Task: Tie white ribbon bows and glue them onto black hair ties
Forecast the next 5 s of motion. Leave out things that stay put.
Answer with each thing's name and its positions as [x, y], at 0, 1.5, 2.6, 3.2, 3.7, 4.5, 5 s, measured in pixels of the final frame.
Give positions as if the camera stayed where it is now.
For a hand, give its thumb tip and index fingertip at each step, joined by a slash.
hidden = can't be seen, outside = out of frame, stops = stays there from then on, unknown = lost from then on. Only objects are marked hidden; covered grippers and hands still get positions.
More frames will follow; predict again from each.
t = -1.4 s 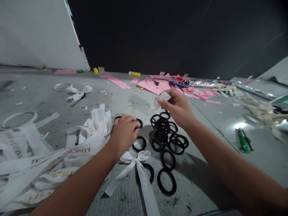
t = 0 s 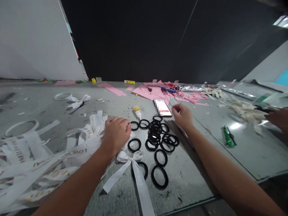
small glue bottle with yellow cap: [138, 112] [133, 100] hidden [201, 114] stops
white ribbon bow: [131, 160] [131, 160] [131, 160] [131, 160] [131, 160] [131, 160] [131, 147]
left hand: [129, 124]/[130, 126] [130, 130]/[131, 129] [130, 130]/[131, 128] [129, 130]/[131, 129] [130, 130]/[131, 128] [127, 126]/[128, 124] [117, 139]/[116, 140]
right hand: [173, 109]/[172, 108] [131, 102]/[135, 105] [181, 111]/[181, 108] [174, 113]/[165, 108] [172, 112]/[164, 106] [135, 160]/[137, 151] [138, 146]/[134, 147]

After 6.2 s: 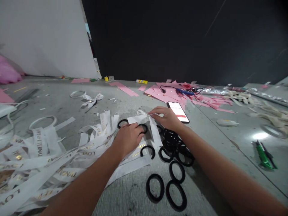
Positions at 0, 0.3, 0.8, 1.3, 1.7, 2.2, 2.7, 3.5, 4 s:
white ribbon bow: [146, 117] [142, 122] [142, 124] [141, 124] [141, 125] [141, 125] [141, 124] [138, 127] [128, 103]
black hair tie: [143, 128] [142, 129] [142, 129] [141, 129] [142, 130] [142, 129] [142, 130] [141, 128] [126, 103]
left hand: [143, 134]/[143, 133] [133, 127]/[129, 135] [138, 128]/[135, 130] [137, 130]/[137, 132] [139, 131]/[141, 127] [140, 131]/[141, 133] [138, 132]/[140, 134] [127, 118]/[130, 121] [146, 139]/[145, 140]
right hand: [152, 115]/[147, 115] [149, 119]/[145, 121] [147, 122]/[143, 123] [148, 124]/[141, 124] [145, 126]/[142, 125] [143, 124]/[142, 124] [142, 123]/[141, 124] [142, 123]/[143, 124] [126, 100]/[127, 100]

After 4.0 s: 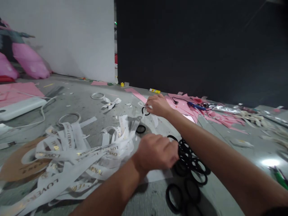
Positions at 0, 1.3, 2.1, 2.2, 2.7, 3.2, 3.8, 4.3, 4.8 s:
white ribbon bow: [147, 110] [124, 105] [121, 106] [121, 106] [125, 105] stops
black hair tie: [146, 110] [124, 107] stops
pile of white printed ribbon strips: [86, 159] [86, 159] [86, 159] [86, 159] [86, 159] [86, 159] [96, 163] [95, 148] [90, 142]
left hand: [175, 148]/[171, 148] [172, 146]/[163, 149] [169, 145]/[162, 148] [169, 146]/[163, 148] [166, 142]/[162, 143] [137, 130]/[137, 130] [99, 215]/[106, 153] [104, 159]/[108, 142] [105, 155]/[95, 133]
right hand: [147, 107]/[146, 107] [126, 105]/[127, 103] [124, 109]/[124, 110] [124, 108]/[123, 110] [144, 106]/[143, 108] [199, 137]/[200, 147] [195, 136]/[196, 143] [190, 137]/[190, 142] [190, 137]/[191, 142]

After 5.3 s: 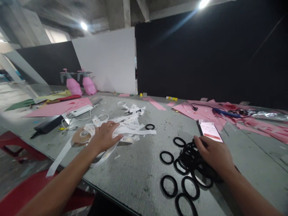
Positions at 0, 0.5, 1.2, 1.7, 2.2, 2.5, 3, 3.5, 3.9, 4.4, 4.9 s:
pile of white printed ribbon strips: [112, 131] [111, 133] [104, 139] [101, 144] stops
white ribbon strip with gold lettering: hidden hidden hidden [96, 133] [87, 111] [84, 100] [174, 151] [170, 144] [160, 139] [160, 142] [192, 110]
left hand: [121, 134]/[119, 125] [121, 144]/[121, 122] [97, 152]/[103, 138] [101, 136]/[101, 133] [89, 110]/[89, 116] [91, 102]/[90, 101] [179, 166]/[172, 142] [146, 151]/[147, 148] [153, 158]/[160, 157] [163, 146]/[168, 146] [207, 95]/[218, 104]
right hand: [194, 138]/[198, 145] [195, 138]/[198, 146] [193, 139]/[197, 146] [192, 140]/[196, 145] [194, 139]/[198, 146] [192, 139]/[196, 145] [179, 146]/[170, 148] [200, 132]/[194, 129] [170, 133]/[162, 126] [171, 135]/[151, 131] [204, 107]/[197, 89]

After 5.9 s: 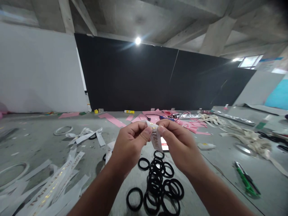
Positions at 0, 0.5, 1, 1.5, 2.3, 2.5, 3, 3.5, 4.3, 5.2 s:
white ribbon strip with gold lettering: [154, 131] [153, 139] [156, 136] [154, 135] [133, 124] [130, 126] [130, 127] [131, 128] [144, 139] [147, 138]
left hand: [153, 127]/[152, 138] [155, 134]/[151, 142] [155, 157]/[163, 151] [157, 142]/[156, 150] [134, 117]/[137, 114] [131, 116]/[134, 113] [132, 117]/[135, 114] [136, 120]/[139, 117] [151, 141]/[144, 147] [144, 144]/[141, 151]
right hand: [158, 127]/[158, 136] [154, 132]/[147, 124] [159, 125]/[155, 120] [159, 126]/[155, 123] [153, 130]/[152, 131] [155, 138]/[155, 142] [154, 143]/[152, 148] [151, 146]/[154, 154] [150, 141]/[156, 147] [147, 141]/[148, 144]

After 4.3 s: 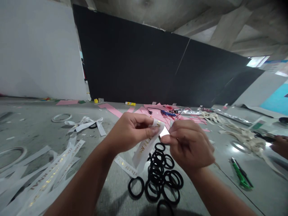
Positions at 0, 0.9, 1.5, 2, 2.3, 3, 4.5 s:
white ribbon strip with gold lettering: [155, 130] [157, 129] [155, 127] [158, 128] [160, 128] [153, 122] [151, 127]
left hand: [163, 132]/[155, 138] [154, 135]/[150, 142] [147, 132]/[143, 136] [158, 133]/[154, 137] [154, 132]/[151, 139] [149, 125]/[139, 134] [159, 133]/[161, 125]
right hand: [162, 132]/[169, 138] [156, 132]/[157, 135] [157, 130]/[160, 133] [160, 127]/[161, 133] [159, 128]/[161, 132] [163, 126]/[158, 119] [150, 131]/[148, 135]

